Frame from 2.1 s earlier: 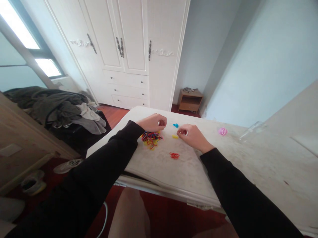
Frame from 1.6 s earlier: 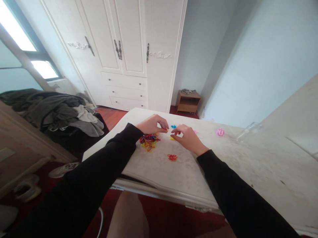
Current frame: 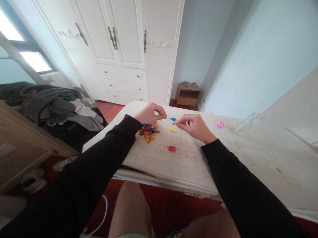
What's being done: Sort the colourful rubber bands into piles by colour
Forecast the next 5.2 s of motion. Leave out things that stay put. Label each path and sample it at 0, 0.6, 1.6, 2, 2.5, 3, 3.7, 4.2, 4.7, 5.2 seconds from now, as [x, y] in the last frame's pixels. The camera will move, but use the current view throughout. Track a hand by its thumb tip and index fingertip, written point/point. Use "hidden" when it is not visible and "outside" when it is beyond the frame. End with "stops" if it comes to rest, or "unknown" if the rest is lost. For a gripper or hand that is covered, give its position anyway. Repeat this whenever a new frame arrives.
red rubber band: [174, 124] [173, 147] hidden hidden hidden hidden hidden hidden hidden hidden
yellow rubber band: hidden hidden [170, 125] [186, 116] [173, 122] [176, 114] [173, 128] hidden hidden hidden
left hand: [165, 118]/[166, 119] [168, 122]/[167, 120] [170, 126]/[169, 122] [164, 119]/[163, 117] [172, 122]/[172, 122] [162, 115]/[163, 118] [159, 123]/[162, 124] [159, 133]/[160, 132] [158, 132]/[158, 133] [160, 128]/[159, 129]
right hand: [177, 124]/[178, 127] [176, 146]/[175, 148] [173, 125]/[173, 128] [187, 116]/[187, 119] [176, 123]/[176, 126] [186, 115]/[186, 118] [177, 127]/[175, 129] stops

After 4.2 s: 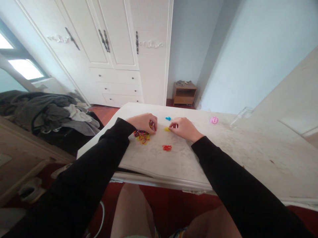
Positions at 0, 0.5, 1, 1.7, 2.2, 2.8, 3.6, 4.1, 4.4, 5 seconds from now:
black rubber band: hidden hidden hidden hidden [159, 126] [163, 125] [164, 124] [169, 119] [185, 114] [189, 131]
left hand: [154, 133]/[155, 132] [153, 132]/[153, 133] [154, 128]/[154, 129] [157, 128]/[157, 128] [161, 127]/[160, 126] [163, 126]/[162, 124] [164, 125]/[161, 124] [162, 122]/[159, 122] [163, 120]/[160, 120] [164, 124]/[162, 123]
right hand: [170, 128]/[170, 130] [171, 128]/[170, 129] [172, 127]/[170, 129] [172, 127]/[170, 129] [166, 129]/[167, 131] [164, 126]/[164, 128] [168, 126]/[167, 129] [179, 118]/[179, 121] [189, 116]/[189, 119] [192, 129]/[192, 130]

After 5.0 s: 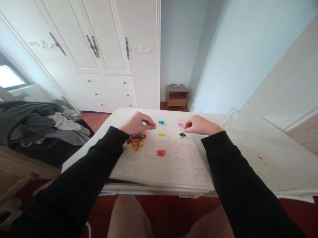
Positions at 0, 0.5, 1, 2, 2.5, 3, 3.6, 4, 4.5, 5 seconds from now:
pink rubber band: [156, 126] [158, 129] [159, 127] [160, 122] [160, 124] [183, 123] hidden hidden hidden hidden
left hand: [156, 128]/[155, 128] [159, 132]/[157, 130] [157, 128]/[156, 129] [156, 123]/[155, 122] [158, 124]/[157, 126] [147, 128]/[148, 129] [144, 130]/[146, 131] [143, 127]/[146, 129] [143, 124]/[146, 126] [146, 124]/[146, 126]
right hand: [185, 131]/[185, 133] [160, 131]/[160, 133] [162, 128]/[163, 131] [165, 123]/[163, 125] [163, 124]/[162, 127] [186, 119]/[185, 121] [185, 121]/[184, 122] [183, 121]/[183, 123] stops

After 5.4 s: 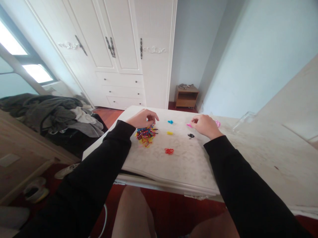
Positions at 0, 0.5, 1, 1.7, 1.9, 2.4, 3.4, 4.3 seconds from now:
left hand: [152, 123]/[158, 123] [154, 125]/[156, 125] [153, 124]/[156, 125] [153, 125]/[157, 126] [155, 128]/[156, 128] [157, 131]/[154, 131] [153, 137]/[153, 138] [154, 144]/[156, 142]
right hand: [191, 123]/[191, 125] [191, 123]/[191, 125] [190, 123]/[191, 125] [190, 124]/[190, 125] [190, 124]/[190, 126] [189, 123]/[190, 126] [182, 125]/[182, 128] [182, 126]/[182, 129]

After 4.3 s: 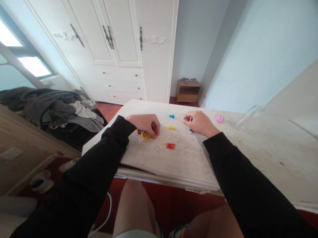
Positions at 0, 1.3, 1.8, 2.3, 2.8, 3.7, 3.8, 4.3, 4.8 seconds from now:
yellow rubber band: [156, 136] [159, 132] [171, 124] [178, 116] [177, 115] [177, 115] [177, 115] [176, 115] [180, 109]
left hand: [155, 138]/[157, 137] [159, 134]/[167, 130] [171, 127]/[174, 118] [174, 123]/[174, 118] [173, 118]/[173, 117] [176, 116]/[174, 114] [176, 117]/[175, 115] [175, 114]/[174, 116] [170, 111]/[169, 113]
right hand: [184, 121]/[184, 124] [184, 121]/[183, 124] [173, 122]/[173, 125] [180, 114]/[180, 118] [181, 113]/[180, 117] [179, 114]/[180, 118] [179, 114]/[180, 118] [178, 117]/[178, 117] [192, 107]/[190, 109]

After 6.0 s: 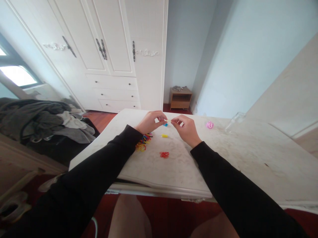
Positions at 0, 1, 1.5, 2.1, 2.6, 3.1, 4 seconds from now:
yellow rubber band: [169, 120] [171, 118] [168, 128] [165, 136] hidden hidden hidden
right hand: [171, 121]/[171, 124] [180, 117]/[179, 119] [171, 127]/[170, 128] [168, 133]/[167, 133] [169, 127]/[169, 126] [169, 126]/[169, 126] [172, 125]/[170, 126]

